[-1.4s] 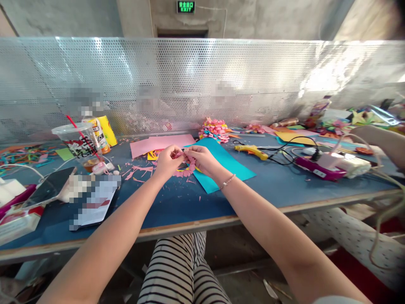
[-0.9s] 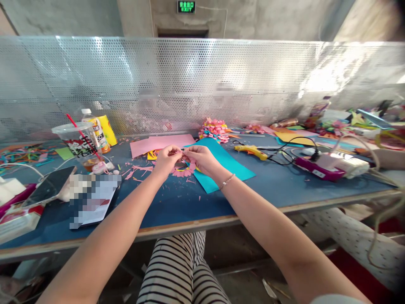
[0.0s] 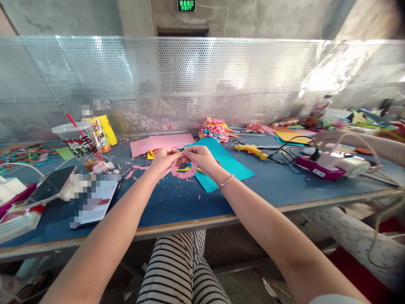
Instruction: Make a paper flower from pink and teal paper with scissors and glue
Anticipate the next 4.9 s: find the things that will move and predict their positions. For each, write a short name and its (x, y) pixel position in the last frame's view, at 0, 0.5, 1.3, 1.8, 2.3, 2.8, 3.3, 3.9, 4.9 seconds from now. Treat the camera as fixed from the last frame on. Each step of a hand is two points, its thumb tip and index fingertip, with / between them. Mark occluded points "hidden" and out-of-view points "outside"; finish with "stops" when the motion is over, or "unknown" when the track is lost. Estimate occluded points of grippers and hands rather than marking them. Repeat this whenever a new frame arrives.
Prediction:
pink paper ring: (184, 167) (182, 160) (185, 164) (184, 164) (184, 163) (185, 162) (183, 165) (182, 166) (185, 157)
right hand: (181, 152)/(183, 155) (185, 150)/(187, 150) (184, 150)/(185, 154) (184, 150)/(185, 154) (184, 151)/(185, 155) (183, 150)/(191, 157) (183, 152)/(183, 155) (183, 151)/(183, 153) (186, 152)/(187, 152)

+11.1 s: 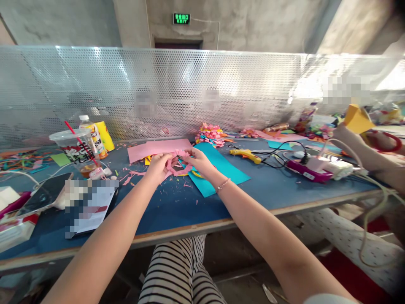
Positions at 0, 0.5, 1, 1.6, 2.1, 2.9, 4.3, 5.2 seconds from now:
pink paper ring: (180, 164) (181, 169) (183, 168) (183, 168) (181, 172) stops
left hand: (175, 156)/(173, 156) (182, 159)/(179, 157) (180, 160)/(181, 160) (183, 161)/(181, 162) (180, 161)/(178, 160) (179, 158)/(177, 160) (180, 160)/(179, 162) (179, 157)/(176, 160)
right hand: (182, 156)/(183, 152) (180, 161)/(181, 161) (182, 156)/(184, 160) (181, 158)/(185, 162) (179, 158)/(181, 163) (181, 160)/(181, 165) (182, 158)/(182, 164) (180, 158)/(181, 161)

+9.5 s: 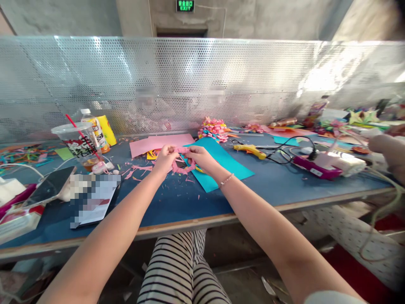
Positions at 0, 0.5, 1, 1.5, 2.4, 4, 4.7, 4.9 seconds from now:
pink paper ring: (182, 161) (184, 161) (184, 162) (182, 164) (184, 166) (181, 159) (182, 158) (187, 150)
left hand: (179, 153)/(176, 148) (184, 154)/(184, 154) (185, 155)/(184, 154) (183, 155)/(182, 155) (178, 152)/(178, 152) (177, 147)/(174, 150) (174, 148)/(175, 152) (179, 149)/(176, 154)
right hand: (185, 155)/(186, 156) (185, 147)/(188, 156) (183, 150)/(187, 158) (181, 150)/(184, 159) (182, 152)/(188, 159) (186, 150)/(187, 148) (188, 148)/(189, 146) (194, 142)/(196, 141)

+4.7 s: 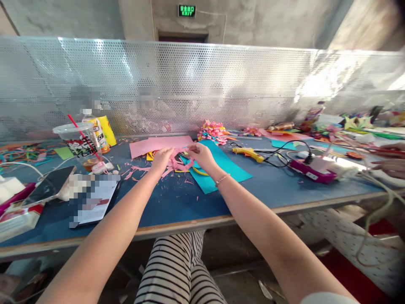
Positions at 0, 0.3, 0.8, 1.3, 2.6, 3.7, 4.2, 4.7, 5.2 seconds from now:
pink paper ring: (182, 160) (187, 152) (188, 149) (191, 147) (237, 134) (178, 177) stops
yellow hot glue gun: (249, 153) (249, 153) (249, 153) (249, 153) (249, 153) (246, 152) (250, 142) (209, 129) (194, 151)
right hand: (187, 150)/(188, 148) (193, 144)/(195, 143) (194, 142)/(197, 143) (197, 141)/(199, 142) (224, 130)/(223, 128) (245, 155)/(251, 156) (254, 148)/(255, 144) (203, 144)/(208, 138) (198, 158)/(201, 152)

